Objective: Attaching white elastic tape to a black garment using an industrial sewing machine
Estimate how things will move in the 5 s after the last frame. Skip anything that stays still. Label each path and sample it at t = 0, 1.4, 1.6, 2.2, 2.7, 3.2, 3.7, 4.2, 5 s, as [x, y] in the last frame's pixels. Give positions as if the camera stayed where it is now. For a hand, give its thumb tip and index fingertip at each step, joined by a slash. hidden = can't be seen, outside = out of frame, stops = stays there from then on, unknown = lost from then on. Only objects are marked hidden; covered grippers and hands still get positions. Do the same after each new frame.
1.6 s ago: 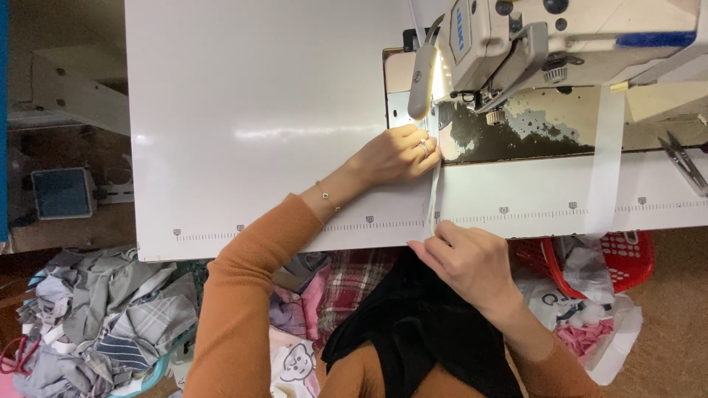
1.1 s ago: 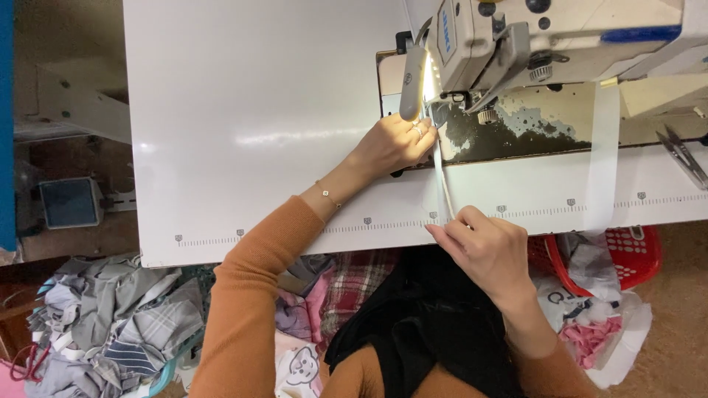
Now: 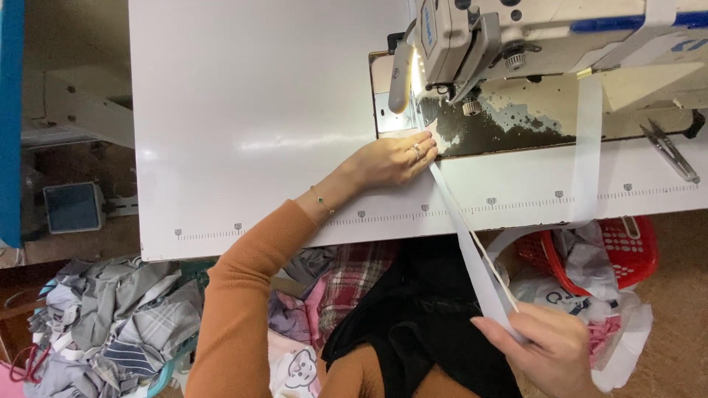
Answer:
white fabric tape: [472, 260] [448, 262] [471, 280] [461, 287] [486, 285] [471, 282] [495, 286] [474, 293] [473, 301]
thin white cord: [493, 269] [456, 313] [493, 316] [479, 341] [512, 311] [491, 330] [530, 334] [503, 338] [503, 359]
left hand: [419, 155]/[437, 150] [421, 163]/[444, 167] [421, 156]/[434, 157] [422, 171]/[448, 171] [414, 139]/[447, 142] [413, 146]/[437, 147] [414, 133]/[435, 132] [429, 163]/[446, 161] [422, 160]/[447, 160]
right hand: [479, 319]/[529, 350] [442, 363]/[482, 379] [482, 391]/outside [463, 387]/outside [513, 392]/outside outside outside outside outside

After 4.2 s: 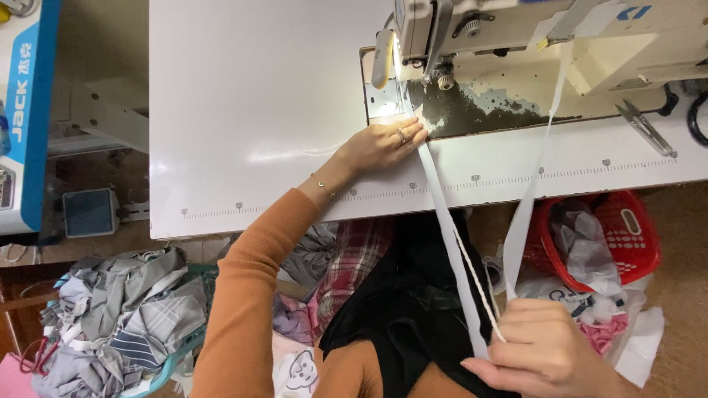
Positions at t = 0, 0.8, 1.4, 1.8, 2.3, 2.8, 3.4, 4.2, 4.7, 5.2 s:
white fabric tape: [451, 245] [453, 257] [482, 280] [459, 271] [478, 273] [466, 245] [444, 226] [474, 249] [465, 256] [465, 238]
thin white cord: [478, 285] [481, 308] [515, 310] [480, 310] [503, 294] [488, 271] [462, 256] [496, 266] [493, 289] [488, 251]
left hand: [413, 138]/[427, 134] [408, 139]/[430, 136] [404, 137]/[428, 137] [413, 152]/[433, 149] [415, 161]/[433, 158] [407, 137]/[435, 137] [409, 140]/[428, 130] [398, 132]/[428, 130] [403, 136]/[430, 137] [406, 141]/[433, 140]
right hand: [456, 356]/[504, 365] [468, 368]/[517, 382] outside [465, 390]/outside [505, 377]/[540, 386] [479, 336]/[537, 345] [456, 312]/[483, 322] [486, 352]/[533, 360] [478, 362]/[518, 375] [475, 311]/[508, 323]

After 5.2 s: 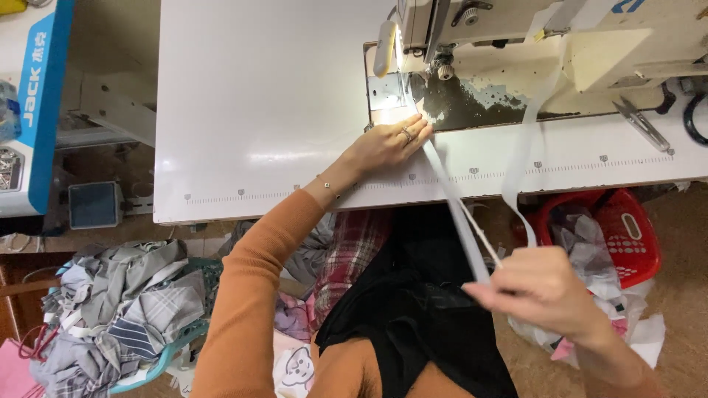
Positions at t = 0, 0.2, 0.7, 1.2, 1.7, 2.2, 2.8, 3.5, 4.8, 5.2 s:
white fabric tape: [460, 224] [498, 141] [439, 199] [449, 180] [494, 168] [493, 223] [462, 254] [438, 253] [441, 260] [489, 256]
thin white cord: [482, 237] [529, 228] [453, 221] [462, 190] [547, 229] [514, 229] [483, 288] [446, 289] [449, 297] [527, 273]
left hand: [406, 132]/[432, 131] [409, 121]/[427, 118] [417, 133]/[430, 125] [423, 148]/[439, 138] [586, 262]/[592, 267] [478, 257]/[483, 249] [420, 146]/[428, 143] [417, 163]/[435, 162] [423, 175]/[437, 169] [405, 138]/[429, 135]
right hand: [467, 289]/[499, 301] [528, 173]/[536, 193] [436, 250]/[471, 263] [449, 220]/[473, 230] [500, 209]/[527, 219] [519, 295]/[552, 301] [473, 347]/[519, 361] [427, 340]/[468, 359] [427, 353]/[475, 366] [514, 376]/[551, 379]

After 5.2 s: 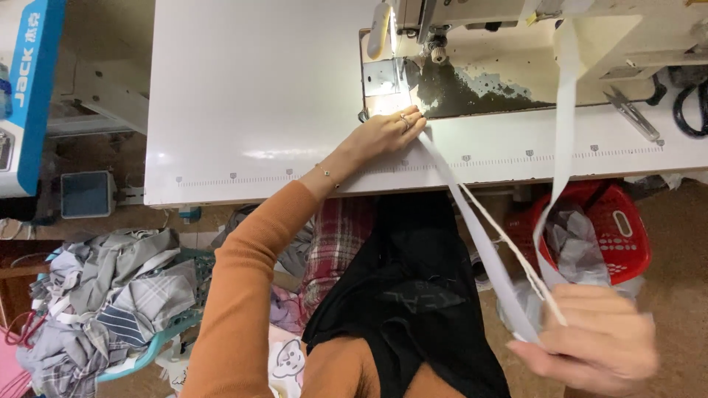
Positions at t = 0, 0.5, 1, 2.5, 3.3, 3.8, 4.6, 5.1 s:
white fabric tape: [479, 235] [451, 228] [435, 228] [455, 232] [441, 231] [446, 234] [464, 234] [434, 243]
thin white cord: [515, 252] [476, 267] [448, 267] [478, 258] [454, 270] [462, 270] [491, 258] [440, 293]
left hand: [400, 124]/[424, 121] [396, 113]/[427, 106] [411, 144]/[430, 139] [404, 126]/[427, 123] [416, 147]/[433, 140] [420, 150]/[434, 141] [392, 109]/[422, 107] [419, 154]/[434, 147]
right hand: [499, 343]/[535, 346] [458, 329]/[509, 349] [429, 310]/[468, 328] [455, 327]/[506, 344] [436, 328]/[482, 343] [433, 337]/[476, 348] [470, 341]/[523, 352] [420, 340]/[465, 351]

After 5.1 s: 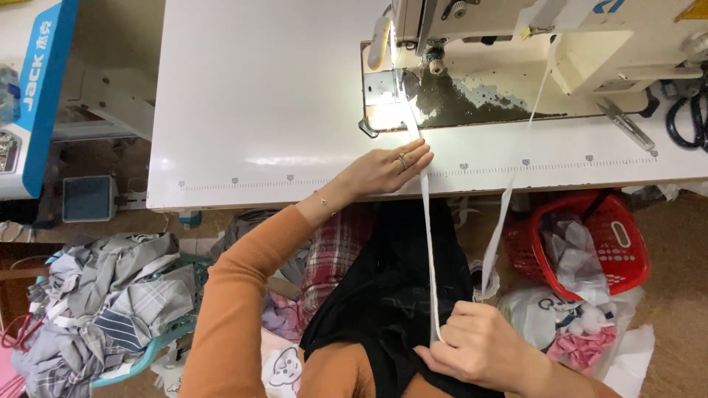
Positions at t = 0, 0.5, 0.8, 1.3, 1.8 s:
white fabric tape: [430, 249] [442, 245] [475, 230] [430, 227] [437, 240]
thin white cord: [436, 298] [460, 275] [485, 217] [442, 269] [457, 265]
left hand: [416, 162]/[431, 155] [414, 158]/[428, 151] [407, 142]/[422, 140] [402, 130]/[422, 122] [411, 145]/[426, 142]
right hand: [416, 345]/[460, 355] [437, 332]/[484, 346] [499, 301]/[515, 302] [426, 328]/[467, 341] [428, 326]/[471, 338]

